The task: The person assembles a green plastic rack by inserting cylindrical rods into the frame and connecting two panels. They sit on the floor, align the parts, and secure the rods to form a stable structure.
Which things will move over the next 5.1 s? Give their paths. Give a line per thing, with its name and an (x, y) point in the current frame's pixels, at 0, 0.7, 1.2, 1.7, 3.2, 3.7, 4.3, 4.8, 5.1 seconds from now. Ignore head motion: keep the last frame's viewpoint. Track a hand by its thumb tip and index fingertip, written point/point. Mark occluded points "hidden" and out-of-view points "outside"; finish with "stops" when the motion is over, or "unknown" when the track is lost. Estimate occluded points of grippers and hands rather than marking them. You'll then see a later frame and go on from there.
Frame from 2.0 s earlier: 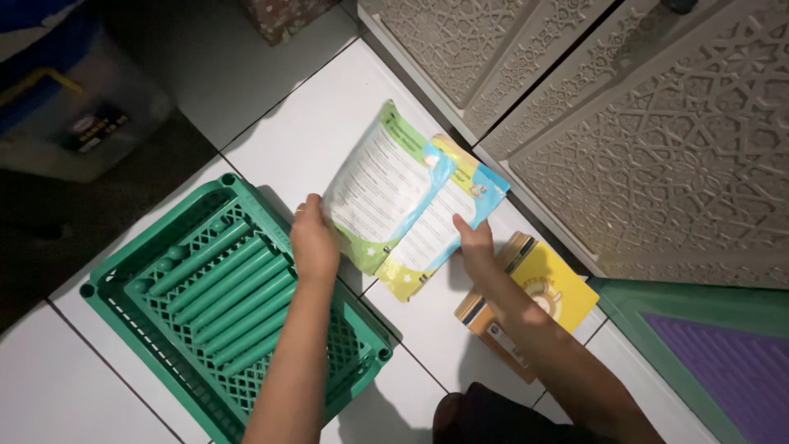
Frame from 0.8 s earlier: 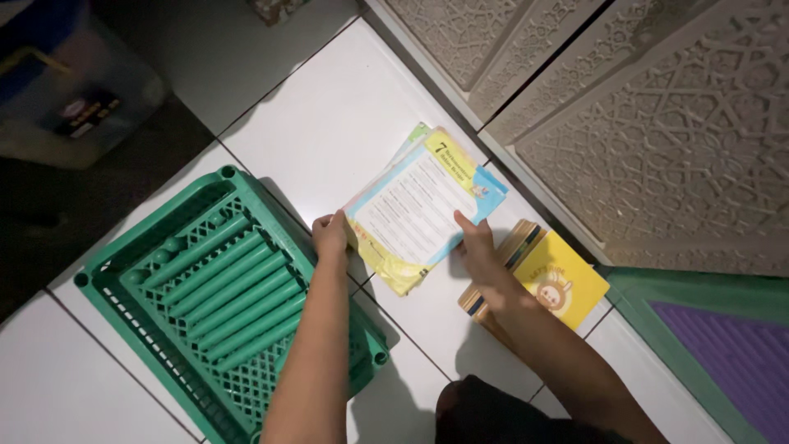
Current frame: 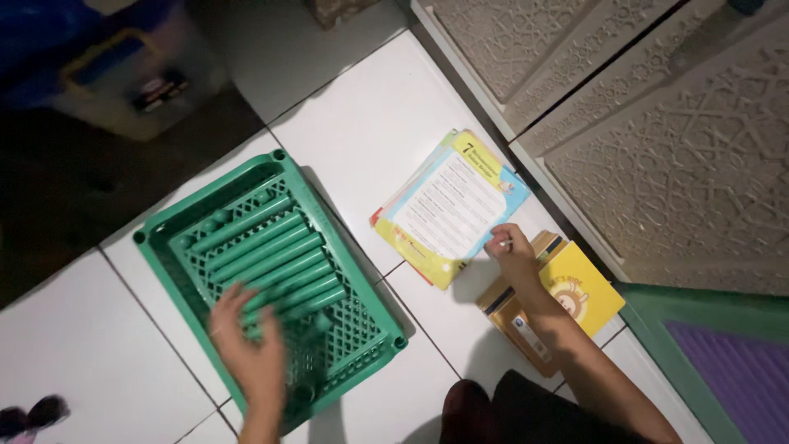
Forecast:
green basket tray holding rods: (271, 290) (271, 290) (271, 290) (273, 289) (389, 211) (382, 213) (391, 189) (388, 194) (379, 220)
empty green basket tray: hidden hidden hidden hidden (295, 295) (289, 288) (295, 281) (302, 279) (224, 303)
short green plastic leg: hidden (313, 312) (313, 312) (313, 312) (410, 264) (410, 262) (425, 255) (436, 292) (430, 310)
short green plastic leg: hidden (303, 366) (303, 366) (303, 366) (385, 311) (389, 314) (399, 301) (400, 302) (393, 319)
short green plastic leg: hidden (283, 378) (283, 378) (283, 378) (359, 319) (363, 322) (370, 308) (371, 309) (364, 326)
short green plastic leg: hidden (263, 387) (263, 387) (263, 387) (333, 322) (335, 327) (341, 314) (340, 314) (335, 330)
left hand: (267, 312)/(254, 295) (196, 381)/(189, 366) (247, 367)/(231, 351) (257, 364)/(247, 355) (265, 393)/(255, 392) (249, 387)/(247, 378) (269, 388)/(265, 369) (269, 378)/(265, 360) (195, 422)/(186, 402)
right hand: (489, 244)/(494, 232) (422, 266)/(414, 242) (354, 260)/(369, 228) (369, 277)/(386, 267) (474, 227)/(477, 226) (470, 223)/(475, 222) (488, 205)/(490, 203) (489, 205)/(491, 206) (476, 225)/(478, 227)

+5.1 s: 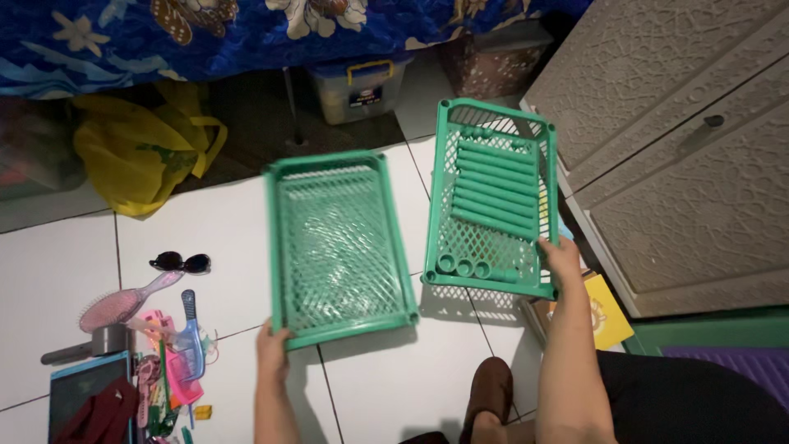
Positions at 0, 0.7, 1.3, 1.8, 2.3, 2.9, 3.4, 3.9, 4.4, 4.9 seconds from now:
green basket tray holding rods: (494, 200) (402, 270) (415, 292) (415, 292) (415, 292) (415, 292) (415, 292) (415, 292) (415, 292) (407, 271)
empty green basket tray: (340, 249) (252, 234) (314, 239) (321, 333) hidden hidden outside (272, 337) (253, 345) (253, 345)
empty green basket tray: hidden hidden hidden (409, 179) (335, 277) (383, 234) (474, 181) (461, 210) (406, 233) (296, 264)
short green plastic leg: (505, 275) (423, 325) hidden hidden hidden hidden hidden hidden hidden hidden
short green plastic leg: (483, 269) (400, 330) hidden hidden hidden hidden hidden hidden hidden hidden
short green plastic leg: (465, 266) (384, 334) hidden hidden hidden hidden hidden hidden hidden hidden
short green plastic leg: (446, 263) (370, 339) hidden hidden hidden hidden hidden hidden hidden hidden
left hand: (290, 330)/(287, 315) (217, 348)/(212, 327) (249, 330)/(249, 307) (267, 325)/(265, 308) (323, 294)/(300, 264) (202, 335)/(181, 306) (285, 300)/(260, 279) (320, 287)/(310, 280) (327, 266)/(333, 244) (251, 304)/(246, 291)
right hand: (539, 237)/(539, 240) (444, 275)/(454, 268) (423, 211)/(401, 212) (407, 212)/(411, 191) (338, 306)/(370, 256) (407, 240)/(448, 198) (550, 197)/(546, 178) (562, 210)/(541, 195) (487, 221)/(470, 218) (438, 286)/(456, 278)

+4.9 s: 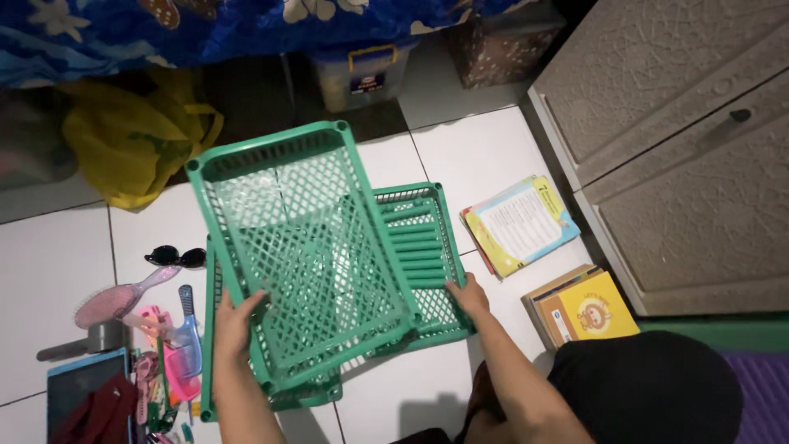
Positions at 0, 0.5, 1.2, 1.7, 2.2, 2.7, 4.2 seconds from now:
green basket tray holding rods: (417, 265) (414, 268) (453, 212) (413, 237) (415, 238) (416, 249) (430, 256)
empty green basket tray: (265, 358) (265, 358) (265, 358) (265, 358) (265, 358) (265, 358) (280, 304)
empty green basket tray: (306, 257) (264, 272) (306, 265) (345, 274) (348, 269) (412, 258) hidden
short green plastic leg: hidden (432, 328) (480, 288) (451, 308) (451, 311) (459, 318) (452, 313)
short green plastic leg: hidden (408, 333) (453, 293) (430, 319) (430, 323) (437, 332) (421, 292)
short green plastic leg: hidden (391, 335) (434, 295) (410, 326) (411, 328) (418, 338) (413, 302)
short green plastic leg: hidden hidden (414, 295) (390, 328) (391, 334) (400, 345) (401, 306)
left hand: (261, 295)/(256, 282) (221, 306)/(217, 298) (263, 290)/(263, 288) (333, 270)/(336, 266) (344, 275)/(353, 270) (354, 274)/(361, 266) (343, 336)/(331, 331)
right hand: (448, 281)/(466, 273) (457, 273)/(461, 274) (514, 226)/(516, 227) (478, 241)/(486, 237) (481, 245)/(487, 242) (481, 254)/(488, 256) (470, 263)/(474, 252)

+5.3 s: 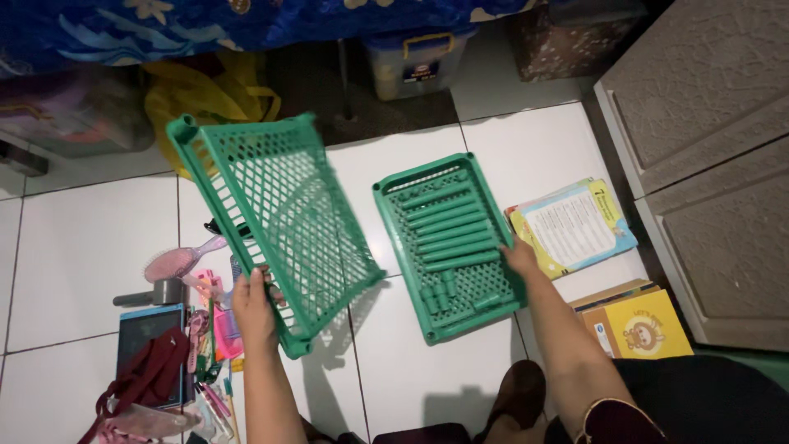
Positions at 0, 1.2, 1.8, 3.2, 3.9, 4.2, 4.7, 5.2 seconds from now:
green basket tray holding rods: (451, 244) (465, 231) stops
empty green basket tray: (281, 228) (334, 280) (329, 272) stops
short green plastic leg: (486, 302) (493, 293) (421, 325) (411, 333) stops
short green plastic leg: (449, 284) (449, 284) (449, 284) (449, 284) (449, 284) (457, 271) (424, 256) (267, 368)
left hand: (255, 272)/(267, 270) (338, 311)/(307, 287) (368, 334)/(328, 286) (368, 328)/(332, 279) (317, 374)/(295, 357) (320, 365)/(305, 356) (322, 355)/(315, 349) (330, 357)/(322, 349)
right hand: (495, 241)/(505, 231) (489, 294)/(500, 280) (432, 325)/(436, 305) (409, 337)/(430, 322) (470, 264)/(478, 251) (473, 266)/(482, 249) (458, 240)/(468, 226) (311, 358)/(298, 338)

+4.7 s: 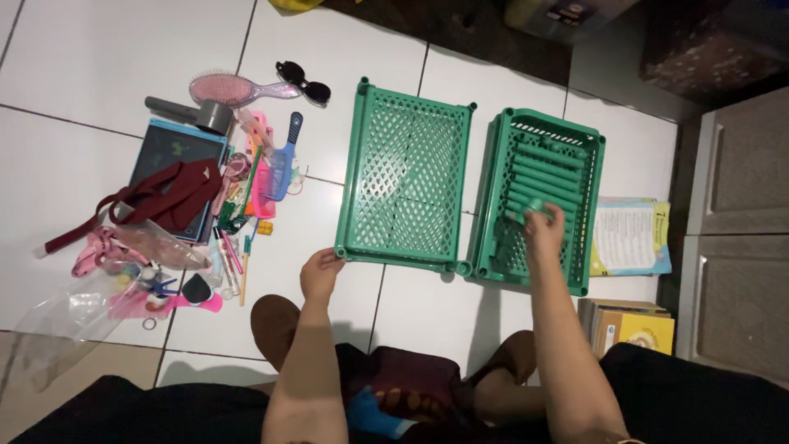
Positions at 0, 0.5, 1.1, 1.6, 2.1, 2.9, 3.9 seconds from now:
empty green basket tray: (407, 179) (407, 179) (407, 179) (417, 189) (400, 182) (383, 174) (376, 186)
short green plastic leg: (462, 268) (462, 268) (462, 268) (462, 268) (431, 280) hidden hidden
short green plastic leg: (523, 212) (348, 250) (335, 257) (333, 258) (318, 231) (281, 187) (268, 178)
short green plastic leg: hidden hidden hidden hidden hidden (518, 233) (487, 188)
left hand: (344, 260)/(336, 251) (346, 265)/(339, 254) (342, 267)/(339, 255) (340, 265)/(337, 254) (322, 238)/(313, 231) (391, 255)/(375, 190) (381, 265)/(359, 207)
right hand: (529, 212)/(544, 202) (357, 259)/(353, 234) (342, 265)/(343, 255) (341, 261)/(344, 255) (437, 248)/(448, 234) (514, 237)/(521, 225) (487, 197)/(490, 177)

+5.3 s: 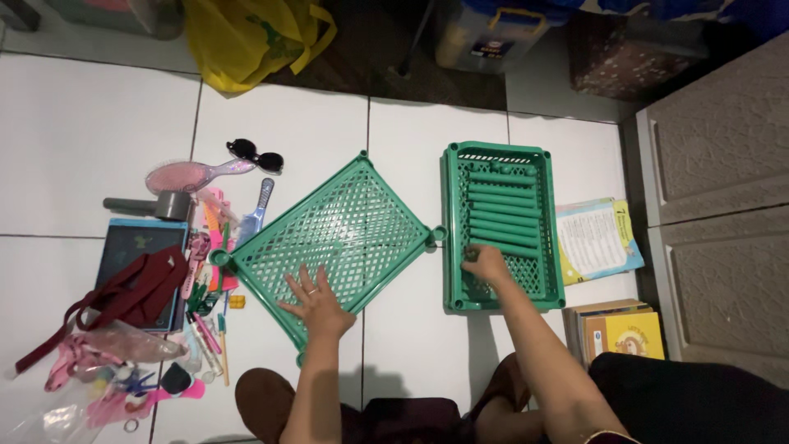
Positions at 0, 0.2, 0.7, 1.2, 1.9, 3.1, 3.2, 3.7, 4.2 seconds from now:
empty green basket tray: (330, 247) (330, 247) (330, 247) (330, 247) (330, 247) (330, 247) (330, 247) (337, 252) (385, 266)
short green plastic leg: (218, 258) (218, 258) (218, 258) (218, 258) (218, 258) (218, 258) (218, 258) (234, 283) hidden
short green plastic leg: (438, 236) (438, 236) (438, 236) (438, 236) (438, 236) (438, 236) (438, 236) (424, 169) (326, 146)
short green plastic leg: (471, 254) (478, 240) (371, 148) (366, 147) (365, 149) (362, 154) (362, 154) (360, 167) hidden
left hand: (351, 319)/(319, 268) (367, 309)/(318, 252) (374, 303)/(320, 246) (375, 307)/(323, 249) (378, 305)/(325, 248) (373, 304)/(321, 247) (373, 303)/(322, 245) (366, 271)/(325, 220) (348, 257)/(342, 242)
right hand: (463, 262)/(467, 249) (481, 228)/(483, 219) (374, 157)/(374, 139) (370, 155)/(364, 140) (369, 160)/(365, 145) (412, 269)/(411, 275) (401, 269)/(398, 274) (398, 229)/(393, 230) (408, 198)/(406, 198)

